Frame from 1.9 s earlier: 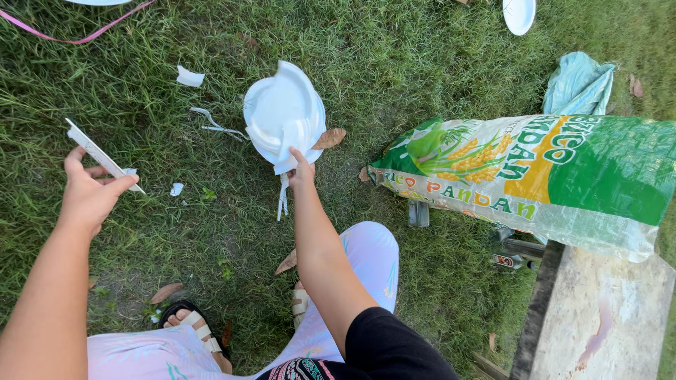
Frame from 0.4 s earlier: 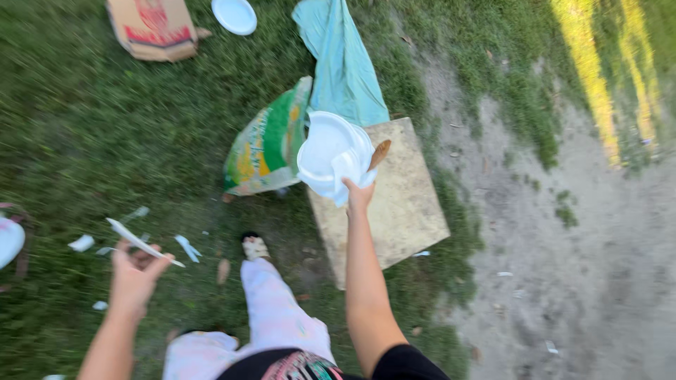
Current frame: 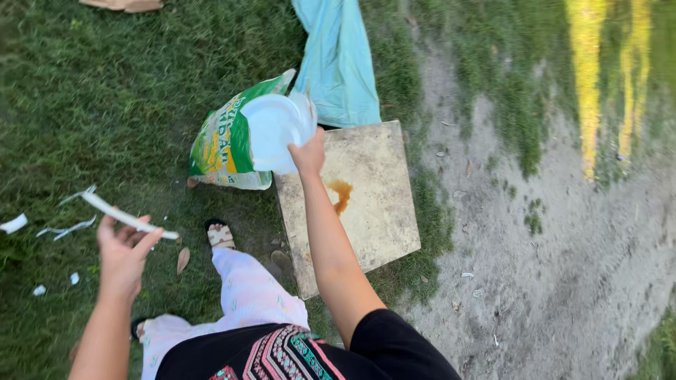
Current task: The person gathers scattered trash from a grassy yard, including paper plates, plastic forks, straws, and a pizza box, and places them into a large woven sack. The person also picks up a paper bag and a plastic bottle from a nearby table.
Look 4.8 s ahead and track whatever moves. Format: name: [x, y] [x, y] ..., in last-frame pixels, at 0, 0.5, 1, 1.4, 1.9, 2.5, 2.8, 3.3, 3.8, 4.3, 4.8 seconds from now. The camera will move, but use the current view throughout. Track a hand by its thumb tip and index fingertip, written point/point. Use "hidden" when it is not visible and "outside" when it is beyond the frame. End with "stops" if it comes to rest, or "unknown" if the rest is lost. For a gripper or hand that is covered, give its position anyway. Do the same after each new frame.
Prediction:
stack of broken white plates: [279, 132] [282, 119] [293, 141] [302, 145] [274, 118] [265, 134] [265, 130] [265, 128] [265, 128] hidden hidden
broken white plate piece: [127, 216] [138, 206] [159, 196] [163, 191] [159, 194] [158, 201] [163, 202] [206, 173] [286, 141] hidden hidden
left hand: [159, 234]/[117, 208] [168, 222]/[125, 198] [186, 213]/[147, 187] [190, 208]/[151, 181] [186, 211]/[147, 183] [184, 218]/[145, 193] [189, 218]/[150, 194] [229, 187]/[195, 170] [251, 179]/[214, 163] [99, 258]/[63, 261] outside
right hand: [290, 143]/[313, 129] [297, 134]/[320, 120] [307, 160]/[327, 151] [314, 164]/[336, 161] [273, 133]/[293, 115] [266, 149]/[290, 133] [266, 143]/[287, 126] [243, 182]/[241, 169] [293, 156]/[297, 150] [234, 166]/[240, 150] [97, 244]/[100, 228]

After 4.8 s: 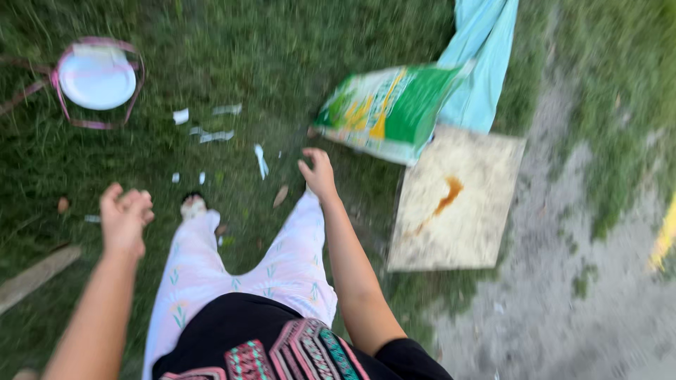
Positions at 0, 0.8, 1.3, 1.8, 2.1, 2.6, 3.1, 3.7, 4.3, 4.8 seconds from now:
pair of white plastic forks: [213, 135] [213, 135] [220, 139] [217, 142] [202, 122] [205, 115] [200, 109] [228, 114] [230, 116] [243, 114]
single white plastic fork: [227, 109] [227, 109] [227, 109] [227, 109] [227, 109] [227, 109] [227, 109] [217, 114] [209, 109] [216, 107]
left hand: [142, 191]/[115, 179] [194, 174]/[188, 165] [209, 148]/[208, 144] [206, 144]/[206, 143] [202, 127]/[197, 126] [211, 115]/[207, 107] [196, 116]/[192, 109] [224, 120]/[223, 113] [222, 115]/[222, 110] [243, 115]/[245, 117]
right hand: [299, 163]/[304, 150] [267, 180]/[273, 176] [262, 167]/[268, 163] [261, 167]/[266, 166] [270, 170]/[271, 167] [273, 168]/[273, 168] [267, 165]/[266, 164] stops

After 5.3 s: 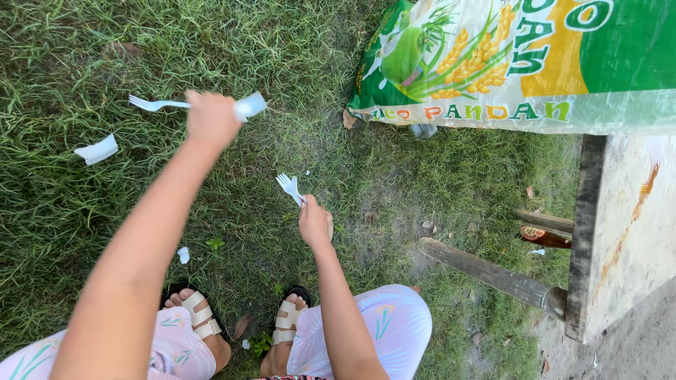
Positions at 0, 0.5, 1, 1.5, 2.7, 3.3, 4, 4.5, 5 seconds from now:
pair of white plastic forks: [292, 190] [288, 187] [273, 181] [271, 173] outside hidden hidden hidden hidden
pair of white plastic forks: [227, 108] [184, 116] [65, 110] [93, 140] hidden outside hidden hidden hidden
single white plastic fork: [164, 103] [132, 117] [21, 171] [27, 183] hidden outside hidden hidden hidden
small white foam scrap: [97, 150] [97, 150] [97, 150] [99, 142] hidden outside hidden hidden hidden
left hand: [234, 116]/[224, 117] [178, 111]/[177, 109] [66, 132]/[38, 108] [77, 150]/[80, 147] unknown
right hand: [303, 201]/[303, 199] [299, 201]/[298, 196] [285, 193]/[286, 189] [284, 188]/[283, 184] outside outside outside unknown

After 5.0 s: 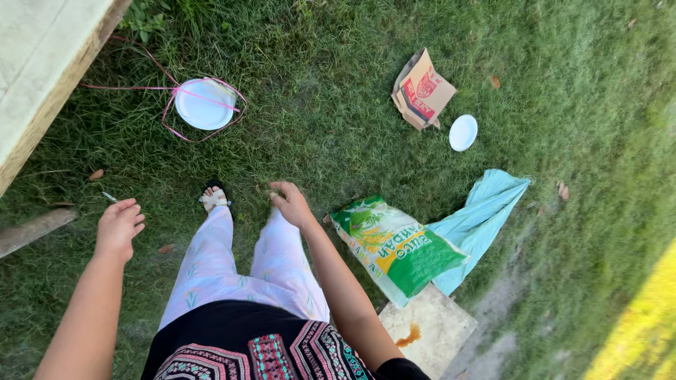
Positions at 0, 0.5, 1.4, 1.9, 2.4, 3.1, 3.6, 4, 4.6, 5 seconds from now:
white plate with food scrap: [205, 103] [205, 103] [206, 105] [217, 114] [217, 115] [204, 104] [245, 64] [327, 94] [384, 257] [448, 319]
pink plastic ribbon: [176, 89] [176, 89] [176, 89] [176, 90] [185, 104] [185, 106] [218, 69] [301, 87] [393, 264] [473, 343]
left hand: [137, 207]/[134, 201] [156, 155]/[151, 151] [188, 110]/[175, 98] [192, 112]/[183, 112] [200, 117]/[184, 103] [191, 110]/[179, 105] [225, 78]/[209, 63] [294, 100]/[284, 77] [369, 247]/[376, 230] [451, 319]/[462, 301]
right hand: [273, 196]/[273, 186] [283, 136]/[283, 129] [229, 94]/[229, 81] [221, 105]/[222, 95] [226, 108]/[231, 92] [226, 106]/[228, 102] [256, 78]/[259, 70] [331, 120]/[346, 106] [369, 298]/[399, 294] [431, 348]/[458, 354]

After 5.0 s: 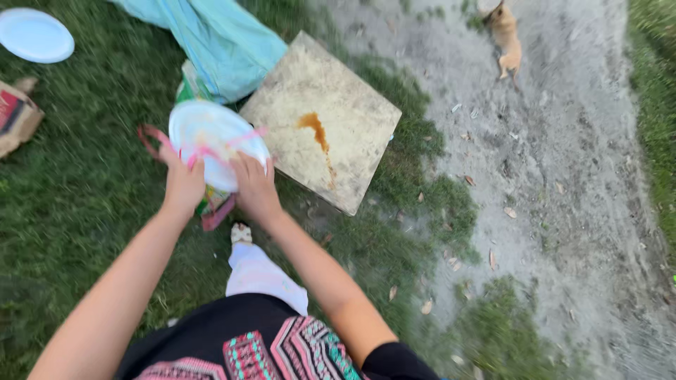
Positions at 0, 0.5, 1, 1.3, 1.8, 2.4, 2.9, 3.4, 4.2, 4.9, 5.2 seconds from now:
white plate with food scrap: [217, 145] [229, 88] [232, 132] [224, 132] hidden hidden hidden hidden hidden hidden hidden
pink plastic ribbon: [193, 155] [227, 71] [227, 117] [220, 106] hidden hidden hidden hidden hidden hidden hidden
left hand: [200, 155]/[173, 139] [235, 88]/[211, 66] [241, 126]/[213, 116] [225, 106]/[216, 98] [175, 121]/[174, 118] [83, 161]/[76, 154] outside outside outside outside outside
right hand: [236, 187]/[233, 158] [239, 118]/[237, 97] [238, 154]/[241, 147] [225, 150]/[227, 143] [228, 146]/[231, 136] [194, 122]/[188, 108] [3, 101]/outside outside outside outside outside

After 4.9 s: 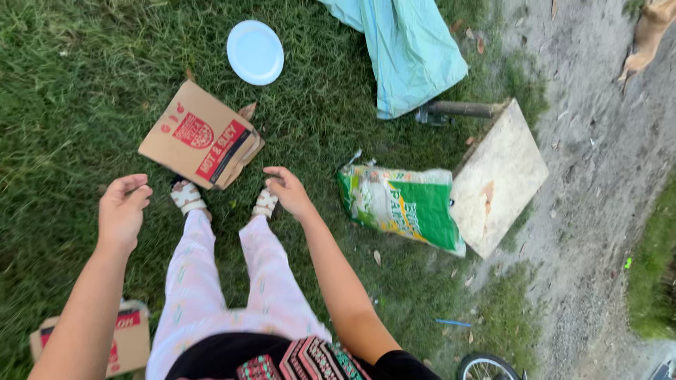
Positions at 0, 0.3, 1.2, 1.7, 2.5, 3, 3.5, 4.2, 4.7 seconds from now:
cardboard pizza box: [201, 135] [201, 135] [192, 126] [178, 131] [192, 125] [215, 119] [300, 115] [319, 130] [409, 241]
clean white disposable plate: [255, 52] [255, 52] [255, 52] [255, 52] [255, 52] [255, 52] [255, 54] [258, 93] [357, 155]
left hand: [145, 187]/[143, 177] [177, 148]/[175, 141] [181, 134]/[161, 130] [167, 133]/[150, 133] [182, 132]/[183, 129] [180, 103]/[183, 101] [237, 69]/[230, 65] [230, 116]/[227, 112] [318, 163]/[312, 159]
right hand: [268, 181]/[265, 169] [266, 147]/[266, 141] [236, 127]/[238, 124] [218, 135]/[226, 126] [214, 143]/[219, 131] [237, 137]/[242, 127] [296, 136]/[304, 132] [320, 162]/[329, 158] [412, 278]/[421, 276]

